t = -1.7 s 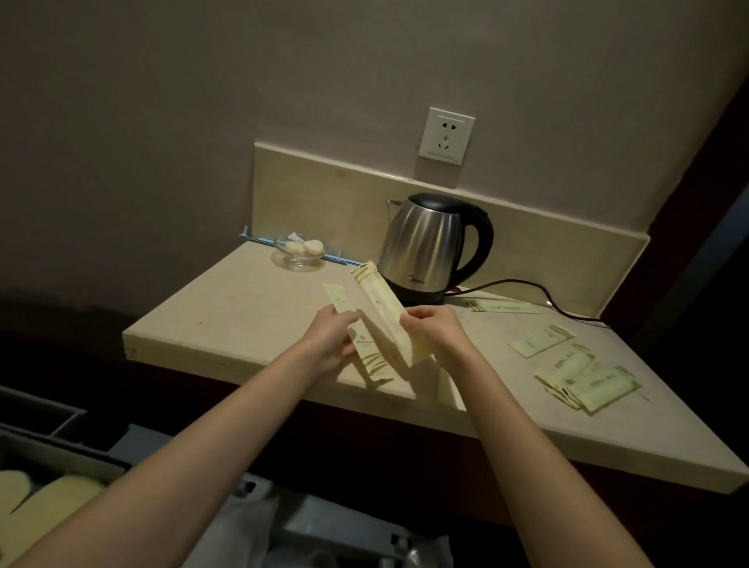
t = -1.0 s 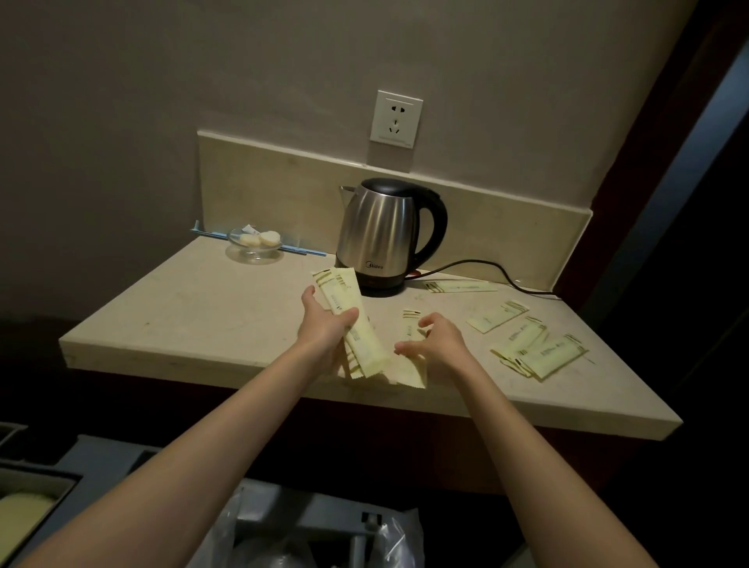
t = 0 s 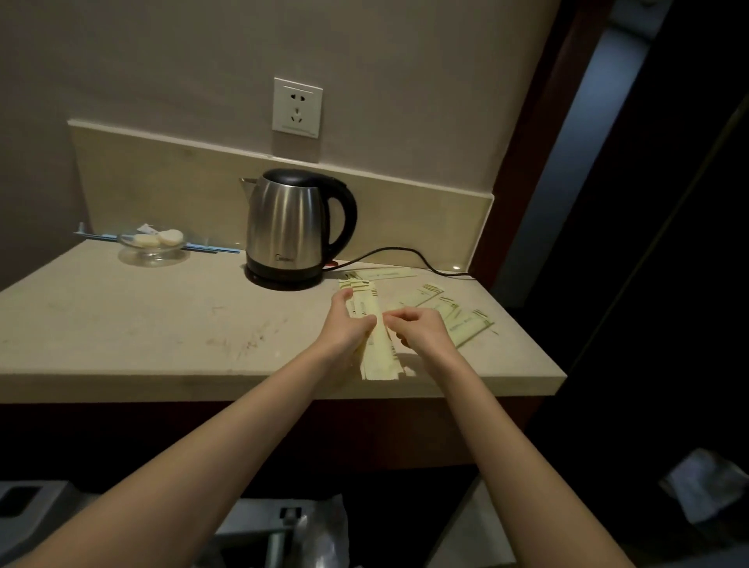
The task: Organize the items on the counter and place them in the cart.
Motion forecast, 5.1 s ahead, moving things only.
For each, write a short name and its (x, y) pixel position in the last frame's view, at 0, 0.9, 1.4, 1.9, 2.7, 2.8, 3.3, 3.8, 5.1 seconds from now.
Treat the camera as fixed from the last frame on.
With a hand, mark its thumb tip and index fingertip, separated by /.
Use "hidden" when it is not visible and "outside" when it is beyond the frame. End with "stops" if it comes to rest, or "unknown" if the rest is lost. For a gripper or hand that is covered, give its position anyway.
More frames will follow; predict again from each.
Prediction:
bunch of pale yellow packets: (371, 333) (396, 345) (403, 342) (399, 341) (403, 343) (404, 342) (383, 325) (375, 327) (142, 401)
pale yellow packet: (467, 328) (464, 323) (406, 330) (394, 335) hidden hidden hidden hidden hidden
pale yellow packet: hidden (499, 347) (499, 347) (479, 341) (447, 326) (434, 330) (398, 313) (382, 312) hidden
pale yellow packet: (442, 309) (442, 309) (442, 309) (442, 309) (442, 309) (442, 309) (433, 320) (441, 318) (177, 376)
left hand: (374, 318)/(352, 287) (389, 340)/(387, 308) (411, 322)/(386, 303) (394, 327)/(378, 297) (399, 311)/(387, 297) (404, 312)/(385, 296) (382, 310)/(366, 279) (375, 314)/(358, 281) (155, 377)/(149, 352)
right hand: (383, 316)/(380, 315) (471, 332)/(471, 321) (418, 337)/(412, 327) (446, 346)/(474, 329) (431, 334)/(438, 321) (415, 337)/(421, 323) (420, 315)/(441, 310) (437, 333)/(455, 315) (142, 408)/(157, 387)

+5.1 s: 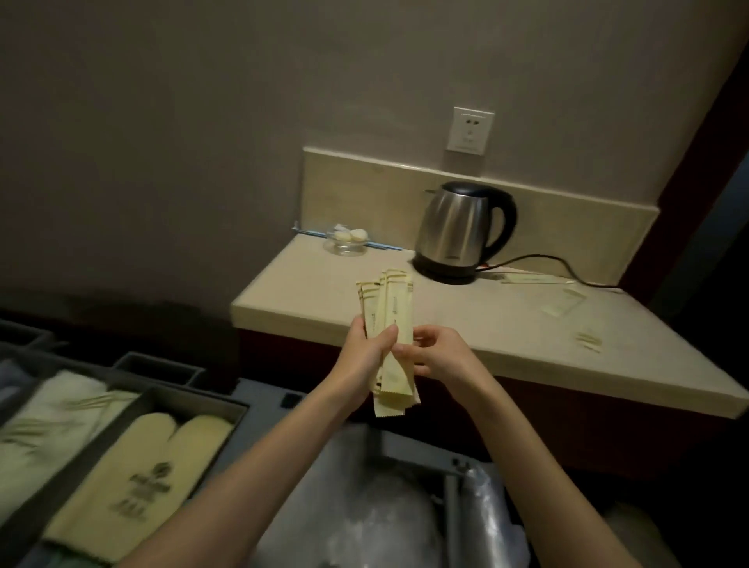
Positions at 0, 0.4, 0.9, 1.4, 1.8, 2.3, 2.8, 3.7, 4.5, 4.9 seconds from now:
bunch of pale yellow packets: (391, 342) (130, 405) outside outside outside outside outside hidden hidden hidden
left hand: (395, 328)/(380, 312) (151, 389)/(162, 370) outside outside outside outside outside (156, 385)/(186, 342) (490, 318)/(487, 296) (497, 307)/(488, 288)
right hand: (393, 346)/(394, 335) (131, 411)/(144, 400) outside outside outside outside outside (190, 419)/(231, 381) (539, 346)/(550, 325) (568, 326)/(578, 324)

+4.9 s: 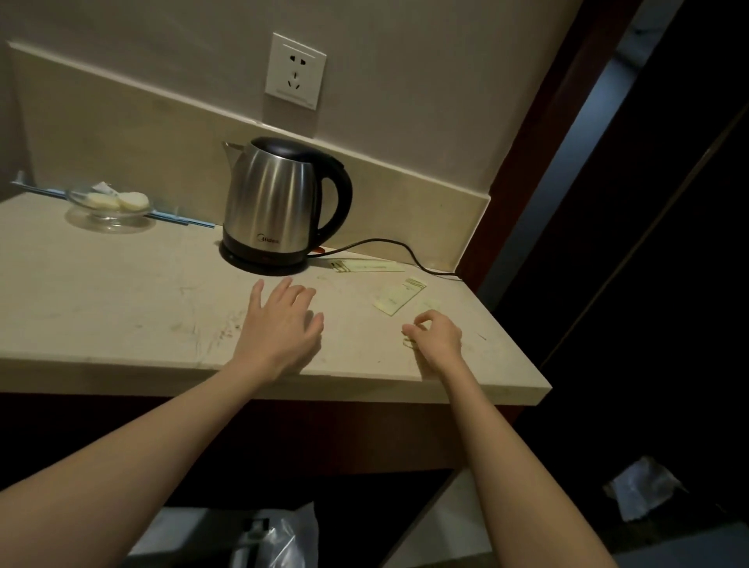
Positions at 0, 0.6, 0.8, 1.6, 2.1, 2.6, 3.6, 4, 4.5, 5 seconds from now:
pale yellow packet: (421, 324) (392, 294) (315, 298) (304, 305) (300, 302) (290, 320) (290, 317) (291, 316) (289, 313) (271, 331)
pale yellow packet: (399, 295) (399, 295) (399, 295) (366, 307) (365, 305) (300, 295) (299, 301) (301, 301) (297, 297) (288, 320)
pale yellow packet: (366, 266) (366, 266) (366, 266) (366, 266) (366, 266) (366, 266) (364, 287) (380, 318) (377, 323) (309, 291)
left hand: (320, 309)/(314, 282) (329, 304)/(321, 284) (316, 290)/(296, 258) (306, 303)/(308, 271) (308, 301)/(304, 273) (289, 287)/(271, 250) (298, 302)/(269, 246) (299, 304)/(274, 250) (295, 303)/(264, 251) (273, 330)/(254, 286)
right hand: (404, 324)/(415, 321) (397, 315)/(403, 309) (326, 319)/(330, 313) (368, 324)/(379, 305) (373, 320)/(379, 312) (308, 318)/(311, 313) (334, 295)/(352, 271) (365, 327)/(388, 292) (375, 326)/(382, 322) (312, 299)/(315, 300)

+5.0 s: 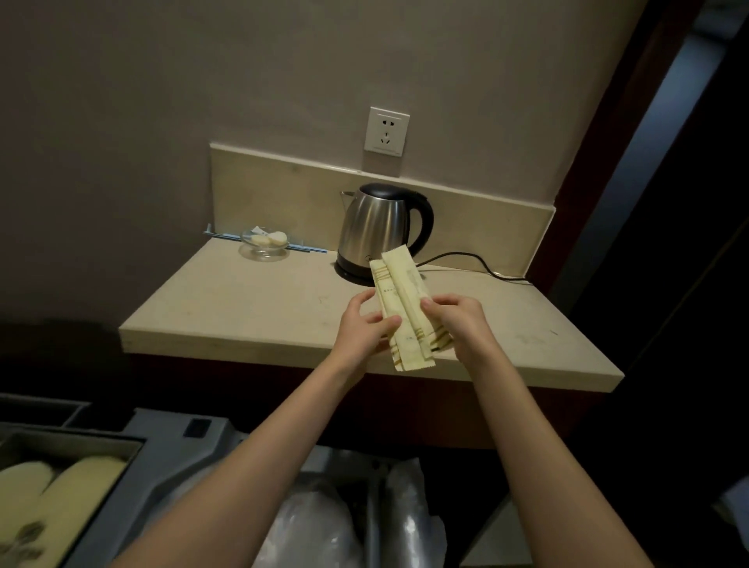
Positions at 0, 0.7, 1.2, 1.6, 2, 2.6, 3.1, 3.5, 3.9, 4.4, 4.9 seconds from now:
pale yellow packet: (394, 322) outside outside outside outside hidden hidden hidden hidden hidden hidden
pale yellow packet: (415, 295) outside outside outside outside hidden hidden hidden hidden hidden hidden
small glass dish: (266, 244) (266, 244) (266, 244) (266, 244) (266, 244) (266, 244) (266, 244) (260, 241) (263, 244) (247, 270) (238, 270)
round white soap: (260, 240) (260, 240) (260, 240) (260, 240) (260, 240) (260, 240) (260, 240) (260, 240) (259, 240) (244, 264) (245, 267)
round white soap: (277, 239) (277, 239) (277, 239) (277, 239) (277, 239) (277, 239) (277, 239) (276, 238) (282, 240) (274, 265) (274, 266)
left hand: (398, 321)/(379, 293) outside outside outside outside outside/(4, 299) (190, 267)/(203, 251) (205, 244)/(217, 230) (211, 241)/(222, 229) (242, 249)/(250, 241) (247, 264)/(250, 243)
right hand: (421, 300)/(422, 301) outside/(25, 363) outside outside outside (18, 341)/(66, 311) (233, 264)/(251, 248) (264, 235)/(274, 231) (273, 244)/(281, 240) (254, 268)/(269, 258) (257, 270)/(273, 259)

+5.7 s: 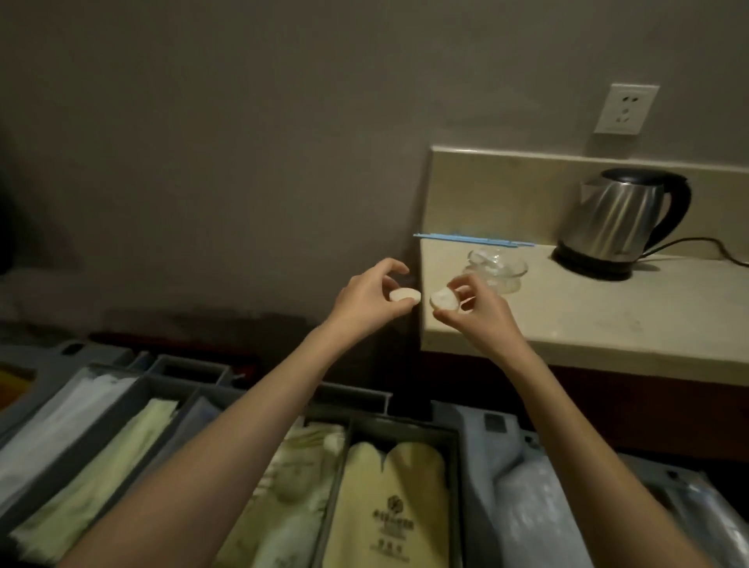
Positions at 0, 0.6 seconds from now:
round white soap: (405, 296) (71, 530)
round white soap: (445, 300) (163, 505)
left hand: (419, 298)/(411, 271) (74, 548)/(85, 481)
right hand: (431, 309)/(446, 288) (122, 531)/(147, 487)

